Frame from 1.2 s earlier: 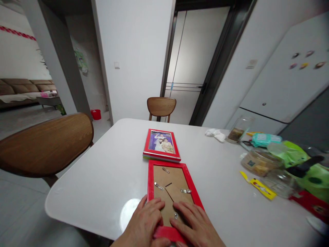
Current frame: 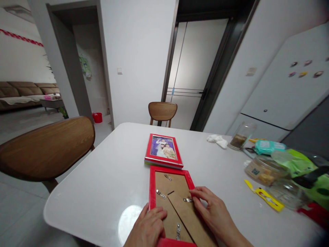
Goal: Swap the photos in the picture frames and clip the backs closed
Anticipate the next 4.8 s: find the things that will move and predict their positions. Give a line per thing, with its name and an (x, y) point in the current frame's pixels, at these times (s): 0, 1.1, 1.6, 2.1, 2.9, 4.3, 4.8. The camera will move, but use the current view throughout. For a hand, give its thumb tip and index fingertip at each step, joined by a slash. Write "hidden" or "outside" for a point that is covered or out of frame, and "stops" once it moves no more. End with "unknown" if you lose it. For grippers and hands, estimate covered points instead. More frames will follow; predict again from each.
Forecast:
large red picture frame: (174, 206) (171, 204) (182, 207) (234, 204) (238, 199) (230, 201) (230, 201)
brown backing board with stand: (174, 205) (172, 205) (180, 205) (218, 211) hidden hidden hidden
smaller red picture frame: (163, 149) (163, 149) (163, 149) (163, 149) (163, 149) (175, 207) (167, 208)
brown backing board with stand: hidden hidden hidden hidden hidden (176, 208) (167, 209)
left hand: outside/(166, 237) (164, 233)/(165, 236) (177, 246)/(168, 239) outside/(202, 202) (221, 224)/(214, 200) (166, 202)/(167, 181) (146, 200)/(143, 179)
right hand: (192, 197)/(185, 194) (168, 173)/(171, 177) (211, 185)/(202, 185) (223, 203)/(211, 202) (244, 189)/(244, 190) unknown

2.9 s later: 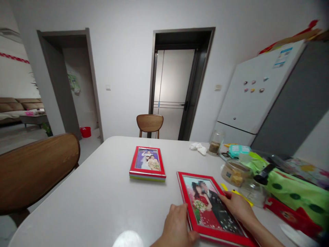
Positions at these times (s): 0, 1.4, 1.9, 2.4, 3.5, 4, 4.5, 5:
smaller red picture frame: (148, 161) (149, 220) (149, 225) stops
left hand: (197, 233)/(192, 208) (138, 215)/(144, 193) (128, 218)/(126, 196) (129, 223)/(129, 197) stops

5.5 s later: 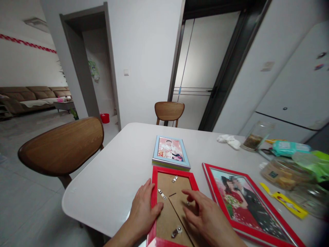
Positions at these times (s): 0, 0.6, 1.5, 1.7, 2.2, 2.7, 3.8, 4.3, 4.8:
smaller red picture frame: (174, 207) (176, 211) (181, 210) (189, 210) (180, 209) (182, 208) (178, 207) stops
brown backing board with stand: (174, 207) (177, 207) (128, 195) (125, 193) stops
purple wedding photo with cream backing sheet: hidden hidden (181, 209) (185, 208) (147, 224) (151, 204) (161, 189) (185, 206) (181, 205)
left hand: (158, 203)/(154, 183) (162, 200)/(158, 188) (121, 182)/(117, 169) (165, 203)/(159, 175) (159, 189)/(155, 161) (131, 194)/(129, 175) (156, 200)/(153, 179) (158, 227)/(160, 197) (166, 237)/(164, 205)
right hand: (185, 209)/(180, 193) (189, 213)/(182, 196) (202, 196)/(199, 180) (205, 190)/(206, 177) (198, 195)/(201, 179) (199, 197)/(198, 187) (174, 188)/(168, 180) (197, 193)/(188, 184) (191, 192)/(187, 192)

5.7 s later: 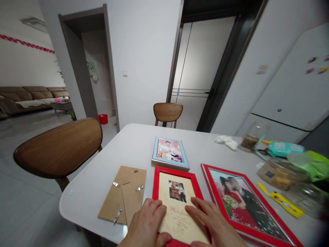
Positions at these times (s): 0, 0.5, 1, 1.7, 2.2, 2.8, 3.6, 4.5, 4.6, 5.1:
smaller red picture frame: (178, 206) (178, 206) (178, 206) (178, 206) (178, 206) (178, 206) (182, 198) (181, 201) (180, 200) (178, 201)
brown backing board with stand: (124, 195) (124, 195) (127, 195) (135, 197) (178, 204) stops
left hand: (166, 237)/(169, 211) (170, 234)/(168, 236) (111, 223)/(115, 195) (116, 228)/(125, 195) outside/(167, 199) outside/(173, 215) outside/(171, 234) outside/(171, 234) stops
right hand: (195, 245)/(186, 209) (192, 225)/(188, 224) (127, 226)/(132, 207) (149, 219)/(142, 195) (196, 222)/(189, 205) (193, 224)/(188, 212) (198, 206)/(191, 200) (187, 240)/(173, 237) (188, 239)/(175, 238) (167, 192)/(165, 197)

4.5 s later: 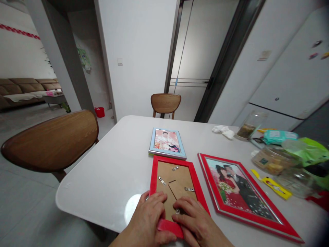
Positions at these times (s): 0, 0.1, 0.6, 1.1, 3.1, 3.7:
smaller red picture frame: (176, 192) (175, 192) (175, 192) (173, 192) (233, 185) (257, 185)
left hand: (174, 246)/(166, 221) (175, 246)/(167, 221) outside/(166, 221) (173, 234)/(164, 219) (234, 241)/(206, 187) (224, 212)/(224, 186)
right hand: (182, 226)/(169, 224) (183, 225)/(170, 224) (163, 182)/(161, 187) (169, 178)/(163, 176) (226, 189)/(216, 179) (263, 180)/(260, 175)

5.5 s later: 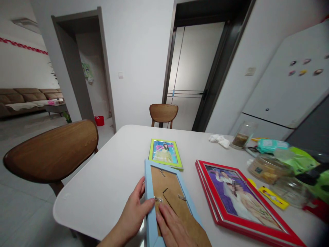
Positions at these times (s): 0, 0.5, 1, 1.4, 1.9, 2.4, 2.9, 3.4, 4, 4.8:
light blue picture frame: (171, 202) (170, 205) (169, 205) (168, 205) (169, 205) (169, 206) (168, 206) (169, 206) (183, 182) (172, 206)
brown backing board with stand: (171, 201) (170, 204) (169, 205) (168, 204) (169, 205) (169, 207) (168, 206) (168, 206) (160, 195) (122, 197)
left hand: (155, 198)/(149, 177) (147, 203)/(145, 184) (149, 209)/(146, 184) (148, 208)/(147, 184) (148, 207)/(148, 185) (149, 209)/(146, 184) (149, 209)/(146, 185) (148, 209)/(146, 185) (149, 192)/(149, 194) (115, 187)/(113, 175)

